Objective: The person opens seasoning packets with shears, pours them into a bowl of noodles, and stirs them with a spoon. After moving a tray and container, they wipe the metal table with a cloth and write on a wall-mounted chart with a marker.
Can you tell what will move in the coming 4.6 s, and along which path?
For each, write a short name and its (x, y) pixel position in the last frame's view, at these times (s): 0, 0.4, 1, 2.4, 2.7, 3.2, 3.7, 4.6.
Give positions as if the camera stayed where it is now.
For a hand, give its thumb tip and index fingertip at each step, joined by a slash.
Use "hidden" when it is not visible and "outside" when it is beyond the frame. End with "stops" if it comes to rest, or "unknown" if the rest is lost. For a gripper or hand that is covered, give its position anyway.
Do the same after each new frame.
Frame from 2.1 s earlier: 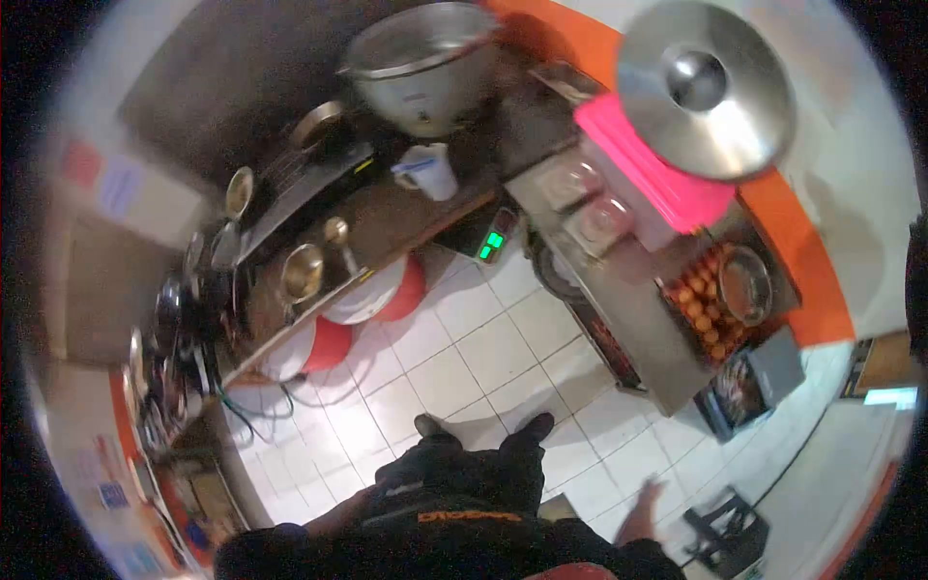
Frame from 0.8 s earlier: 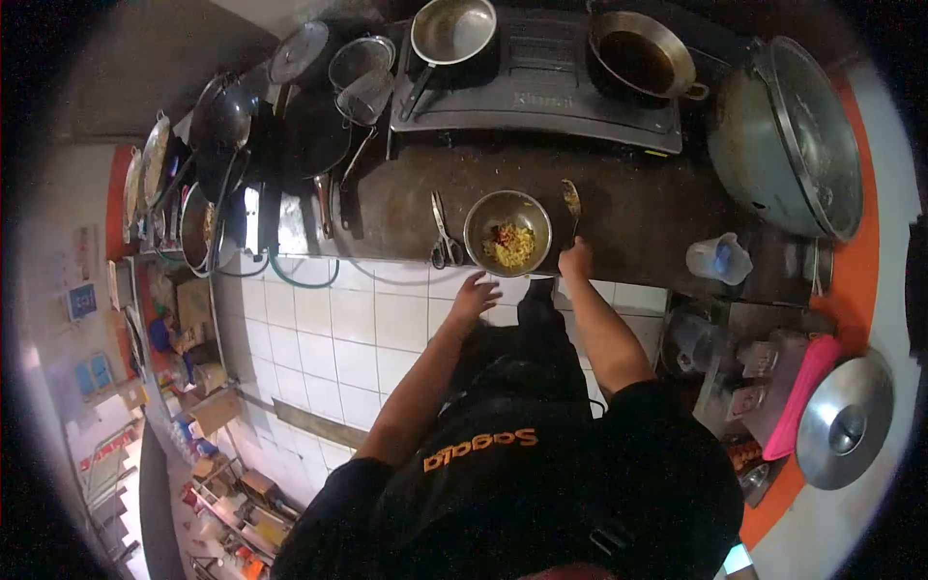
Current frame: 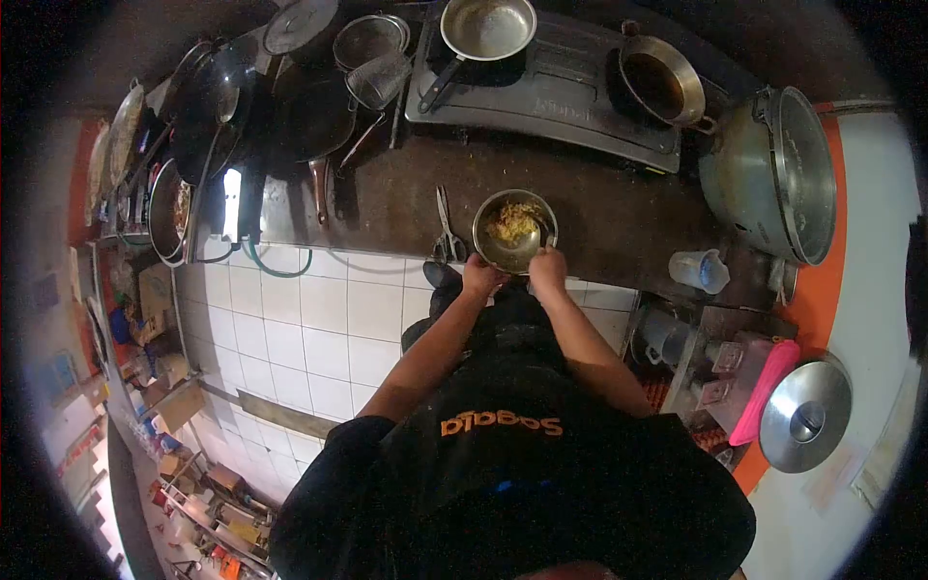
large metal spoon: (539, 232) (520, 240) (512, 239) (530, 242) (531, 240) (512, 246) (514, 232) (522, 226)
right hand: (536, 247)/(541, 245) (526, 255)/(530, 251) (518, 254)/(516, 260) (528, 257)/(526, 265) (517, 242)/(515, 256) (524, 248)/(525, 244) (527, 245)/(527, 254) (523, 238)/(518, 244)

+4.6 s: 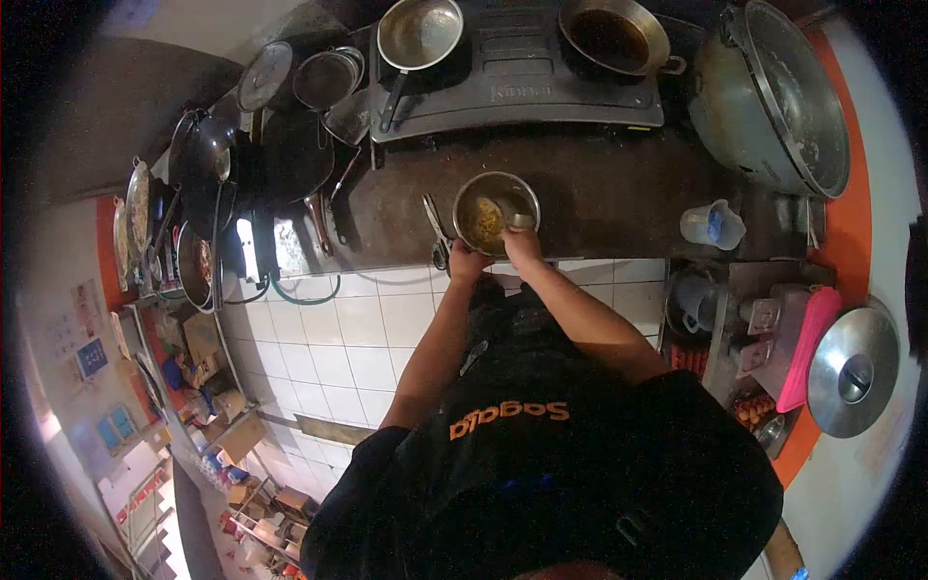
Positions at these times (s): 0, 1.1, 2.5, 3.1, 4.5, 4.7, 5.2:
large metal spoon: (509, 216) (527, 214) (512, 231) (526, 215) (537, 218) (513, 218) (525, 221)
right hand: (512, 228)/(509, 235) (520, 227)/(522, 230) (524, 245)/(525, 244) (534, 225)/(535, 230) (537, 231)/(541, 231) (524, 235)/(521, 240) (532, 236)/(524, 242)

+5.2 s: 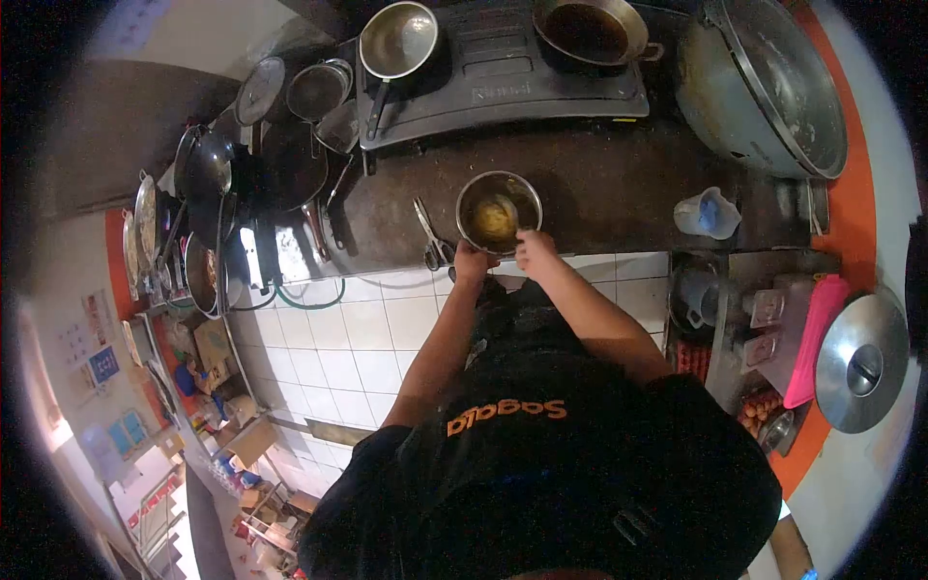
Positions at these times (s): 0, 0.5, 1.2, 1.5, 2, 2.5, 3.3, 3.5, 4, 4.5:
steel bowl of noodles: (499, 213) (500, 210) (495, 208) (497, 209) (497, 205) (501, 205) (495, 205) (498, 207) (499, 203) (519, 184)
large metal spoon: (512, 219) (523, 220) (505, 227) (520, 227) (510, 208) (516, 213) (505, 233) (497, 209) (508, 208) (548, 200)
left hand: (485, 245)/(481, 241) (484, 246)/(482, 237) (476, 242)/(474, 236) (477, 242)/(475, 236) (477, 238)/(475, 231) (482, 242)/(479, 237) (477, 239)/(472, 231) (477, 239)/(474, 232) (479, 236)/(476, 232) (503, 226)/(500, 211)
right hand: (520, 234)/(511, 240) (526, 234)/(528, 233) (519, 244)/(521, 236) (526, 240)/(529, 234) (512, 222)/(514, 223) (518, 235)/(520, 222) (524, 250)/(522, 232) (515, 235)/(514, 214) (521, 222)/(524, 225) (554, 213)/(559, 209)

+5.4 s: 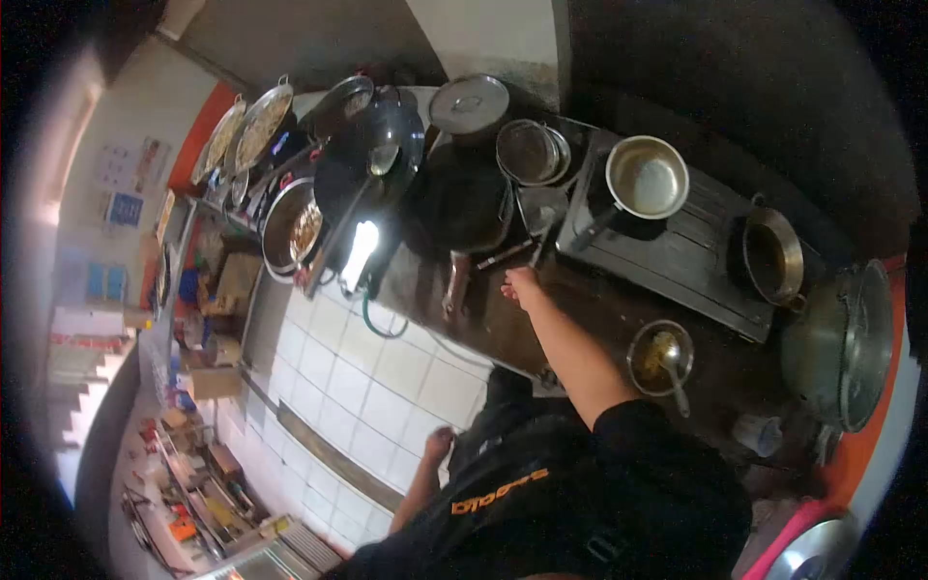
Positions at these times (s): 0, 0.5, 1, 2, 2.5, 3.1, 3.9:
steel bowl of noodles: (660, 358) (660, 358) (660, 358) (660, 358) (660, 358) (660, 359) (720, 400)
kitchen shears: (558, 354) (558, 354) (558, 354) (558, 354) (558, 354) (562, 355) (664, 390)
wooden-handled mesh strainer: (541, 210) (542, 223) (610, 192) (645, 178) stops
left hand: (452, 433)/(450, 428) (390, 406)/(391, 403) (464, 337)/(463, 332) (559, 242)/(555, 230) (551, 328)/(545, 324) (570, 379)/(542, 365) (650, 428)/(644, 407)
right hand: (507, 269)/(507, 270) (523, 273)/(523, 281) (587, 242)/(583, 255) (621, 234)/(621, 240) (656, 408)/(658, 412) (662, 394)/(662, 396) (681, 455)/(687, 451)

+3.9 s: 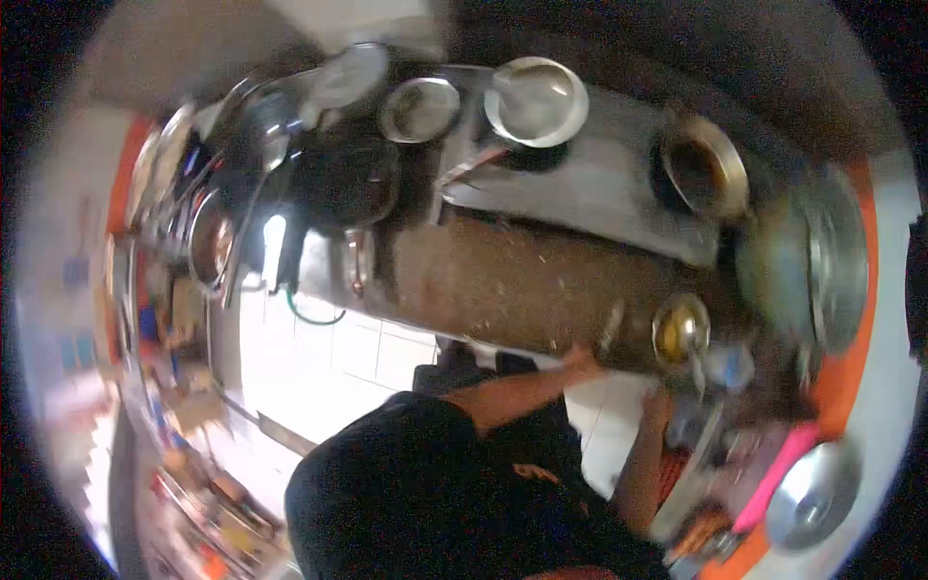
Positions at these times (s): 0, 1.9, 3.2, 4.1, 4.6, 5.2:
shallow metal tray with crumbs: hidden (111, 342) (114, 323) (97, 270) (103, 261) (109, 277)
deep steel pan of orange flour: hidden (101, 289) (106, 273) stops
left hand: (602, 370)/(592, 348) (261, 452)/(263, 454) (131, 338)/(132, 340) (104, 291)/(104, 291) (106, 282)/(108, 284) (115, 328)/(118, 327)
right hand: (647, 392)/(653, 386) (207, 302)/(209, 303) (115, 268)/(118, 266) (117, 271)/(119, 268) (115, 269)/(118, 268) (108, 265)/(109, 264)

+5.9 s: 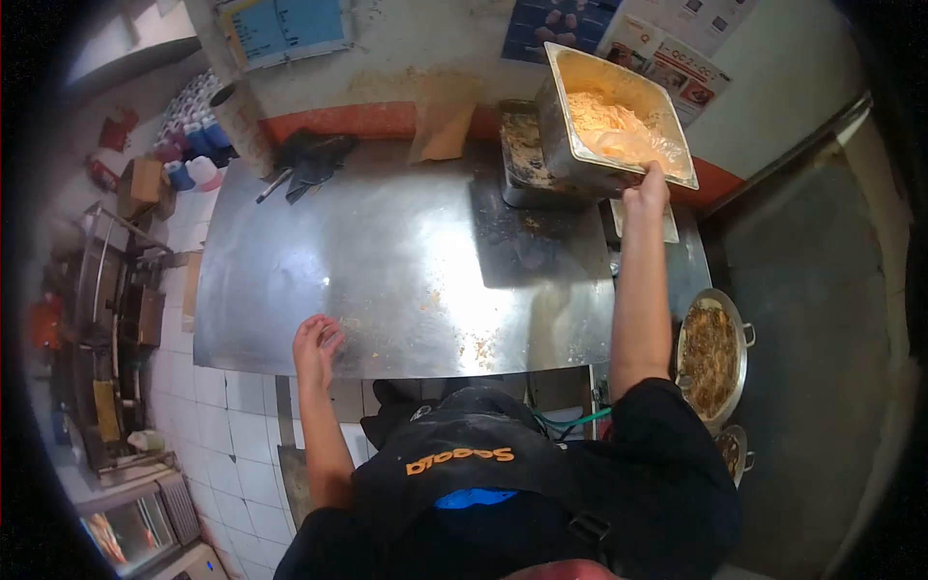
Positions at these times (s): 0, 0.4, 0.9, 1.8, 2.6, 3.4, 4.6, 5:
deep steel pan of orange flour: (619, 119) (580, 125) stops
dark green cloth: (313, 158) (313, 158) (313, 158) (286, 189) (280, 186) (553, 281) (557, 264) (609, 267)
flour-stained clear plastic bag: (442, 119) (442, 119) (442, 119) (454, 118) (602, 34) (586, 120) stops
left hand: (318, 323)/(321, 318) (293, 382)/(293, 377) (325, 239)/(321, 234) (275, 199)/(263, 187) (268, 192)/(259, 176) (503, 302)/(518, 246) (306, 309)/(295, 290) (332, 310)/(324, 290)
right hand: (641, 161)/(640, 155) (596, 153)/(597, 150) (590, 187)/(587, 190) (417, 117)/(439, 124) (610, 25)/(611, 32) (580, 273)/(581, 267) (576, 256)/(577, 240) (594, 258)/(610, 251)

